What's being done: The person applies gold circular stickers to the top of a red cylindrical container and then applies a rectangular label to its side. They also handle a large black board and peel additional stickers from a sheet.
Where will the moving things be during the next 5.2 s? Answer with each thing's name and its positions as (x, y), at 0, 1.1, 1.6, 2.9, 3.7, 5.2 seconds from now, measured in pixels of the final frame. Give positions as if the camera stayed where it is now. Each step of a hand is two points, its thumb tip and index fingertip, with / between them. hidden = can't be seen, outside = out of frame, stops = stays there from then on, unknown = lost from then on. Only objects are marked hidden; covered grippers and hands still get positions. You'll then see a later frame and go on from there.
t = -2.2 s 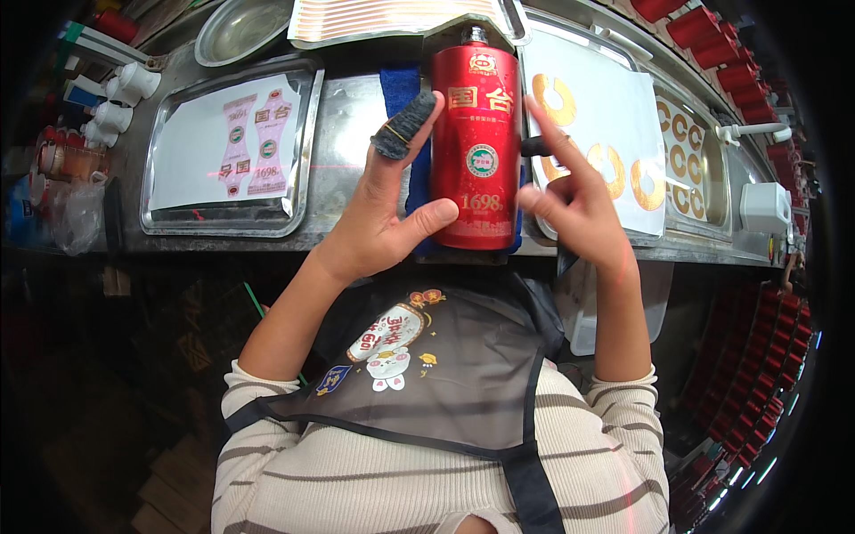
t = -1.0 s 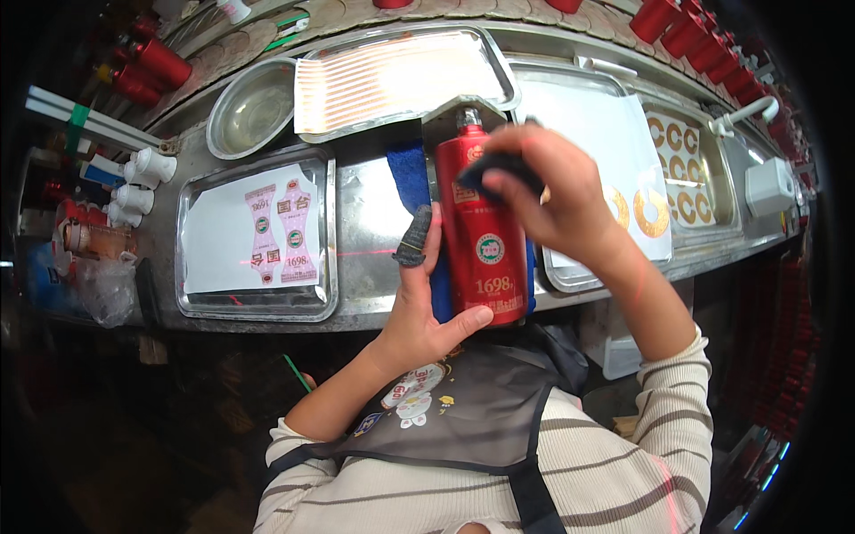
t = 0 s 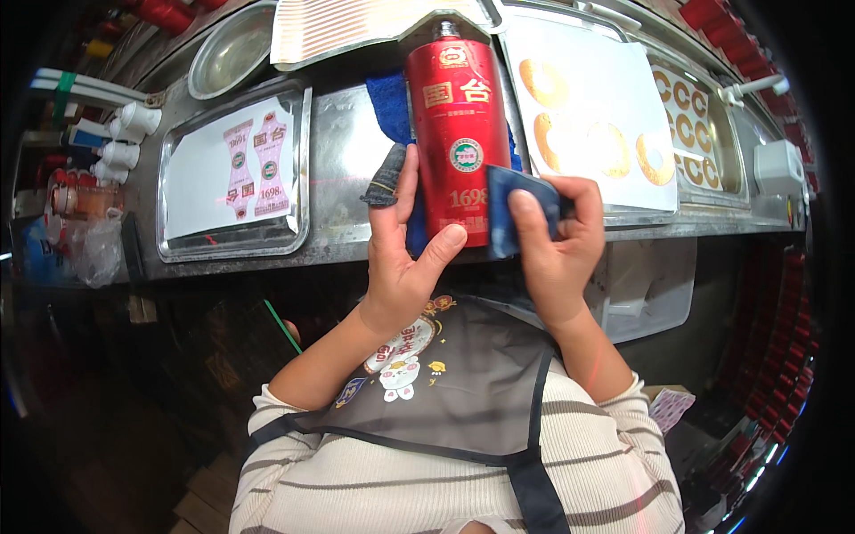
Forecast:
dark blue squeegee: (518, 211) (493, 121) (526, 98) (494, 114) (555, 221) (508, 145)
left hand: (458, 228)/(407, 153) (464, 228)/(456, 174) (452, 145)/(441, 116) (446, 240)/(425, 179) (498, 244)/(485, 211) (453, 226)/(415, 160)
right hand: (517, 192)/(539, 179) (496, 106)/(517, 94) (522, 78)/(539, 72) (492, 133)/(483, 110) (565, 197)/(566, 194) (503, 135)/(511, 113)

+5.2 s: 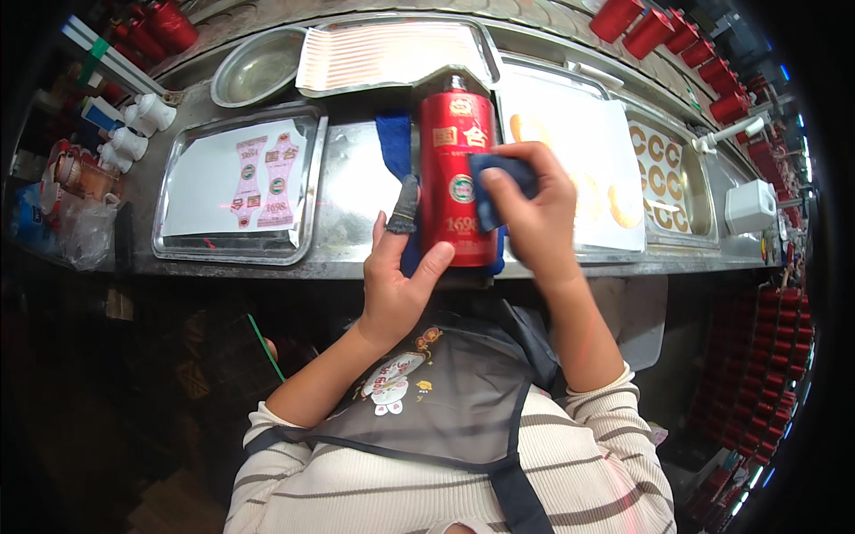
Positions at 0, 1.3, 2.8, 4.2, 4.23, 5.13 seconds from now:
dark blue squeegee: (498, 187) (545, 230) (556, 225) hidden hidden (549, 291)
thin gold sticker strip: hidden hidden (342, 81) (473, 253) (471, 255) (459, 250)
left hand: (444, 253)/(418, 192) (310, 93)/(289, 104) (327, 73)/(303, 76) (402, 246)/(387, 206) (403, 250)/(388, 211) (405, 241)/(390, 210)
right hand: (495, 178)/(504, 161) (543, 192)/(543, 212) (544, 175)/(547, 189) (552, 250)/(561, 255) (543, 253)/(552, 259) (515, 246)/(521, 252)

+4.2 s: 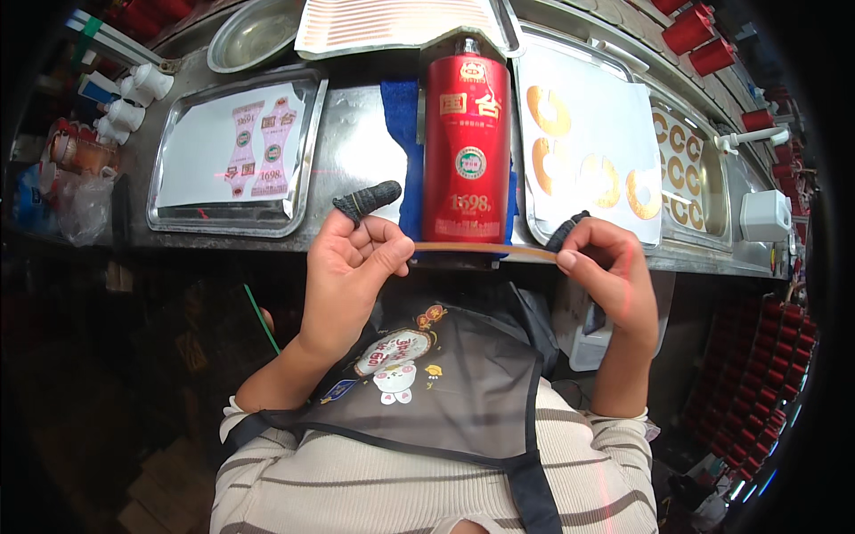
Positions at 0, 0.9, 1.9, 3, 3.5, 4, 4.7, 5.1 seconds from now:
red cylindrical bottle: (468, 146) (468, 146) (468, 146) (469, 154) (470, 155) (470, 157) (473, 155) (489, 152)
dark blue squeegee: hidden (567, 292) (559, 293) (536, 304) (531, 307) (558, 306) stops
thin gold sticker strip: (484, 248) (471, 237) (471, 243) (473, 249) (476, 252) (483, 251) (482, 247) (501, 245)
left hand: (404, 238)/(389, 190) (409, 224)/(394, 186) (401, 217)/(389, 177) (454, 238)/(422, 166) (456, 241)/(426, 169) (487, 271)/(448, 178) (481, 252)/(447, 186) (422, 250)/(421, 190)
right hand: (567, 253)/(575, 260) (535, 237)/(541, 243) (533, 225)/(523, 235) (499, 248)/(513, 233) (497, 248)/(517, 234) (519, 248)/(527, 233) (526, 246)/(531, 227) (529, 245)/(532, 227)

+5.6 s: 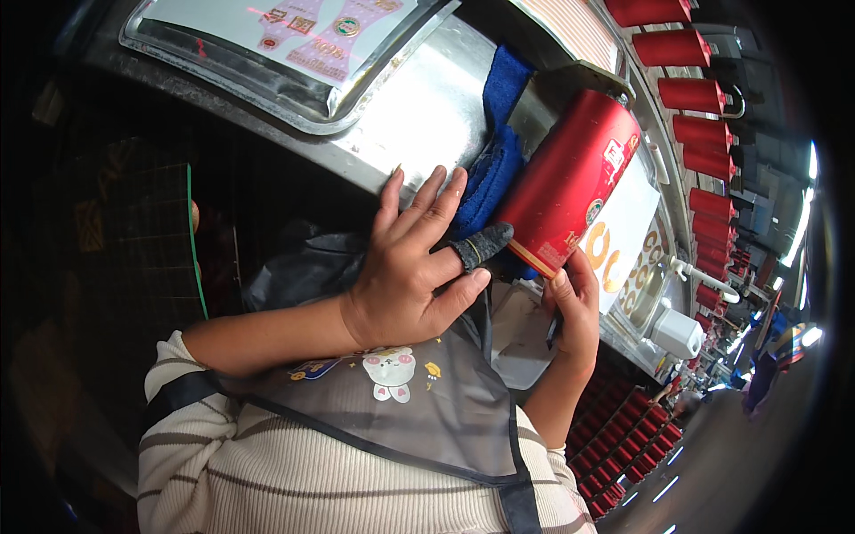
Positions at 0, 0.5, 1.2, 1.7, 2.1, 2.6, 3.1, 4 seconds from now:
red cylindrical bottle: (572, 179) (574, 181) (557, 164) (543, 158) (541, 159) (546, 158) (529, 155) (534, 161)
dark blue squeegee: (554, 327) (556, 329) (532, 317) (521, 329) (553, 341) (540, 324) stops
thin gold sticker strip: (530, 260) (536, 262) (508, 250) (488, 242) (510, 259) (506, 255) stops
left hand: (474, 278)/(464, 246) (482, 282)/(469, 254) (517, 285)/(510, 263) (458, 248)/(490, 211) (435, 246)/(473, 227) (496, 261)/(526, 258) (450, 248)/(471, 213) (469, 251)/(496, 210)
right hand: (552, 267)/(549, 244) (554, 268)/(551, 248) (527, 260)/(528, 245) (514, 277)/(524, 268) (549, 286)/(547, 292) (532, 267)/(530, 270) stops

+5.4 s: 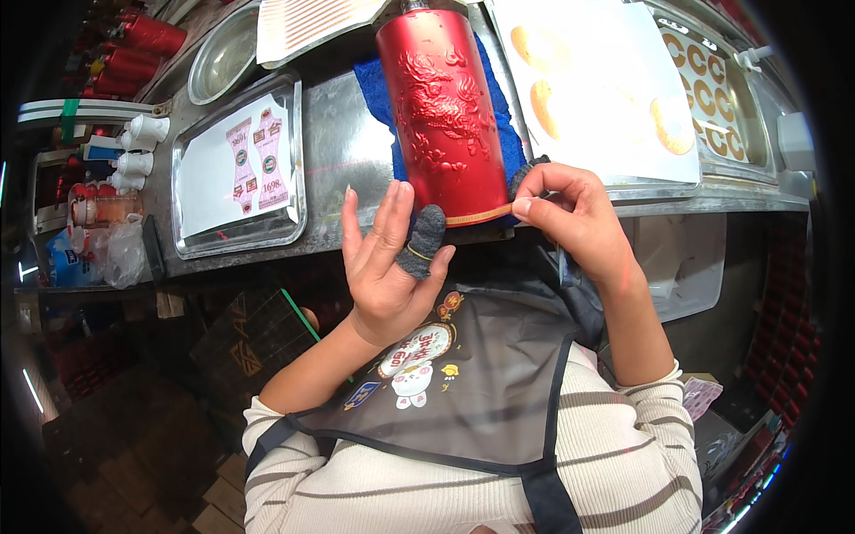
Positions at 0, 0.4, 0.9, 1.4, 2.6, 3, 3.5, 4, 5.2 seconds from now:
dark blue squeegee: (566, 267) (568, 283) (566, 272) (556, 269) (528, 280) (519, 270) (517, 256) (517, 251) (507, 276)
left hand: (440, 246)/(422, 203) (424, 253)/(411, 210) (437, 249)/(448, 223) (468, 220)/(445, 161) (464, 223)/(466, 190) (449, 242)/(420, 189) (441, 254)/(427, 220) (443, 252)/(434, 217) (431, 248)/(440, 218)
right hand: (517, 205)/(522, 212) (526, 217)/(531, 221) (528, 204)/(534, 212) (515, 203)/(520, 207) (501, 210)/(510, 195) (479, 237)/(508, 190) (479, 219)/(510, 176) (465, 224)/(509, 175) (493, 206)/(500, 178)

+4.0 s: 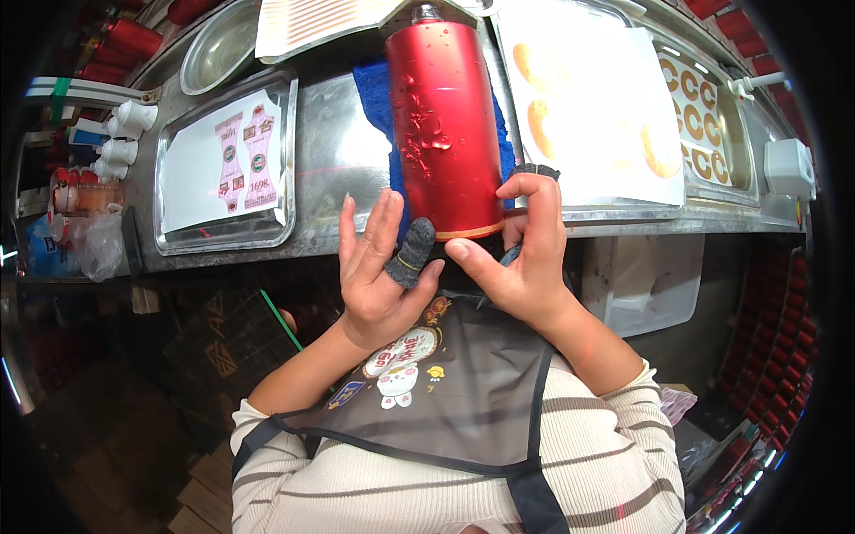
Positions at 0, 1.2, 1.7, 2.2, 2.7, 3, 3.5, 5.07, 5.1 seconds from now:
red cylindrical bottle: (445, 127) (431, 126) (431, 125) (435, 128) (440, 123) (438, 129) (448, 125) (227, 309) (197, 339)
dark blue squeegee: (505, 264) (494, 289) (495, 288) (511, 284) (511, 305) (511, 318) (525, 293) hidden hidden
left hand: (430, 261)/(425, 228) (418, 257)/(430, 229) (419, 255)/(434, 231) (453, 238)/(463, 229) (465, 220)/(460, 153) (461, 222)/(422, 158) (459, 228)/(408, 159) (156, 277)/(159, 266) (140, 322)/(138, 314)
right hand: (456, 236)/(501, 190) (484, 220)/(493, 193) (492, 215)/(490, 189) (519, 217)/(511, 195) (490, 277)/(478, 268) (510, 265)/(502, 251) (505, 275)/(500, 260) (397, 279)/(317, 202) (375, 275)/(285, 212)

